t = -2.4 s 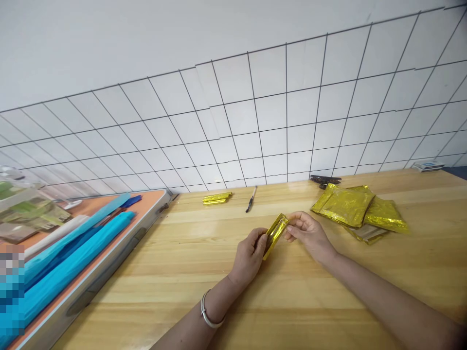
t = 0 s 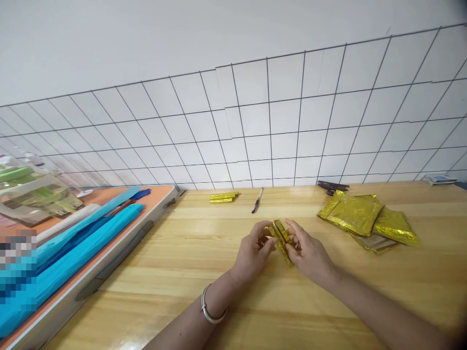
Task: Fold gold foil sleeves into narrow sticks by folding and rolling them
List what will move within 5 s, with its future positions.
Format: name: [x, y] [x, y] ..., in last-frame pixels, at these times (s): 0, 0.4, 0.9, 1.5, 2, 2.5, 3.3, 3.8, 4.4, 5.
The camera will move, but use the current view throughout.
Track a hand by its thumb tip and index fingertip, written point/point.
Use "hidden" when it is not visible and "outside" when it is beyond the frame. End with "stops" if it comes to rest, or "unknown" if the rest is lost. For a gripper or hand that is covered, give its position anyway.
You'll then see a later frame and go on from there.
folded gold foil stick: [282, 240] [281, 237] [282, 238] [281, 239] [279, 239] [277, 240] [283, 234] [282, 224] stops
left hand: [276, 240]/[272, 226] [274, 238]/[273, 229] [272, 237]/[271, 229] [274, 239]/[272, 232] [274, 236]/[270, 232] [272, 235]/[267, 233] [264, 228]/[262, 224] stops
right hand: [291, 245]/[287, 221] [297, 243]/[285, 228] [297, 241]/[284, 230] [293, 244]/[283, 233] [293, 244]/[282, 233] [291, 248]/[279, 237] [292, 240]/[289, 223] [298, 229]/[305, 222] [302, 227]/[303, 222] [302, 229]/[300, 226]

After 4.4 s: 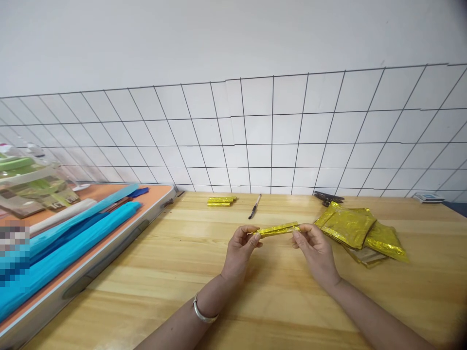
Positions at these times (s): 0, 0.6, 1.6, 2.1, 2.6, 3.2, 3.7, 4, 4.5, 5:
folded gold foil stick: [277, 230] [276, 232] [277, 239] [278, 243] [276, 246] [275, 247] [276, 246] stops
left hand: [259, 236]/[257, 231] [260, 235]/[257, 231] [268, 243]/[268, 240] [273, 251]/[275, 249] [276, 247]/[274, 247] [275, 245]/[272, 245] [276, 244]/[272, 244] [278, 245]/[274, 245] stops
right hand: [296, 235]/[298, 231] [297, 238]/[295, 234] [290, 243]/[288, 238] [289, 242]/[286, 239] [287, 248]/[282, 245] [288, 249]/[281, 245] [287, 249]/[280, 244] [287, 248]/[282, 246] [287, 248]/[283, 249] [286, 248]/[284, 251]

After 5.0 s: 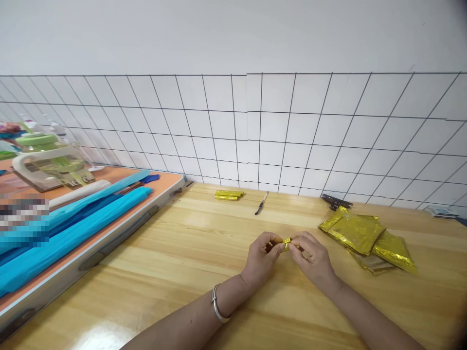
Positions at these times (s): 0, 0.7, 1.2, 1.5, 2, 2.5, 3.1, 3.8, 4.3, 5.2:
right hand: [293, 247]/[290, 249] [291, 244]/[293, 246] [291, 246]/[293, 241] [291, 246]/[292, 246] [290, 246]/[291, 248] [291, 249]/[289, 240] [290, 249]/[287, 239] [293, 247]/[291, 241] [292, 251]/[292, 245] [289, 255]/[287, 243]

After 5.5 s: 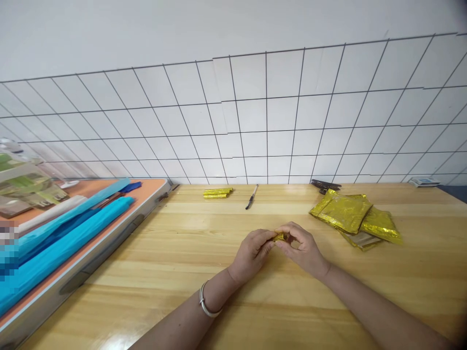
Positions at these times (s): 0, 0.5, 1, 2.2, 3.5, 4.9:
folded gold foil stick: [279, 237] [271, 223] [267, 233] [270, 232] [263, 232] [271, 223]
left hand: [274, 244]/[280, 235] [259, 227]/[255, 211] [268, 238]/[268, 228] [271, 241]/[275, 229] [244, 248]/[247, 232] [259, 228]/[253, 222]
right hand: [280, 242]/[276, 234] [292, 225]/[289, 219] [275, 245]/[271, 240] [283, 239]/[277, 230] [283, 232]/[276, 220] [288, 229]/[283, 222]

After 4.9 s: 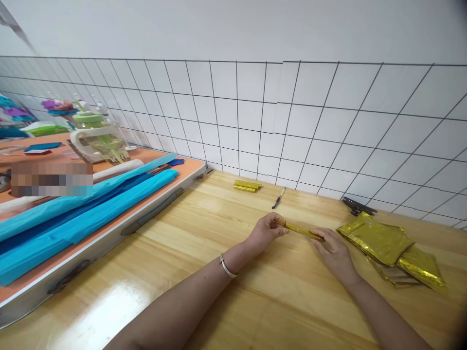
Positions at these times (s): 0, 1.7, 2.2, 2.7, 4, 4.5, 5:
folded gold foil stick: [301, 230] [272, 215] [243, 197] [245, 195] stops
small stack of gold foil sleeves: [379, 240] [379, 240] [379, 240] [379, 240] [399, 246] [394, 242] [421, 228]
left hand: [290, 232]/[284, 224] [269, 207]/[264, 201] [233, 204]/[237, 203] [247, 205]/[250, 198] [266, 226]/[265, 224] [267, 233]/[267, 231] [267, 233]/[267, 232]
right hand: [316, 241]/[312, 233] [307, 248]/[302, 235] [305, 248]/[300, 241] [303, 249]/[297, 243] [353, 237]/[363, 221] [366, 247]/[364, 228] [417, 238]/[410, 236]

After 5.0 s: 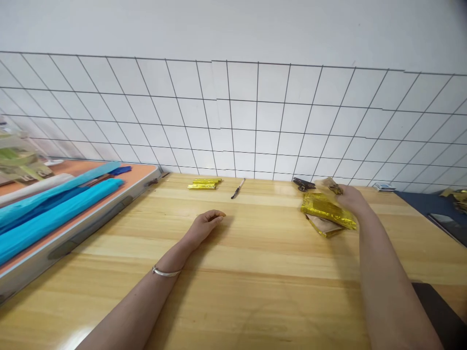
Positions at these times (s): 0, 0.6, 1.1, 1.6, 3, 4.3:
small stack of gold foil sleeves: [330, 186] [326, 195] [323, 203] stops
gold foil sleeve with tan paper back: hidden hidden [326, 203] [318, 198] [250, 229] [245, 212]
left hand: [222, 218]/[224, 217] [223, 219]/[226, 218] [224, 220]/[226, 219] [225, 220]/[227, 219] [224, 213]/[234, 204] [228, 219]/[220, 200]

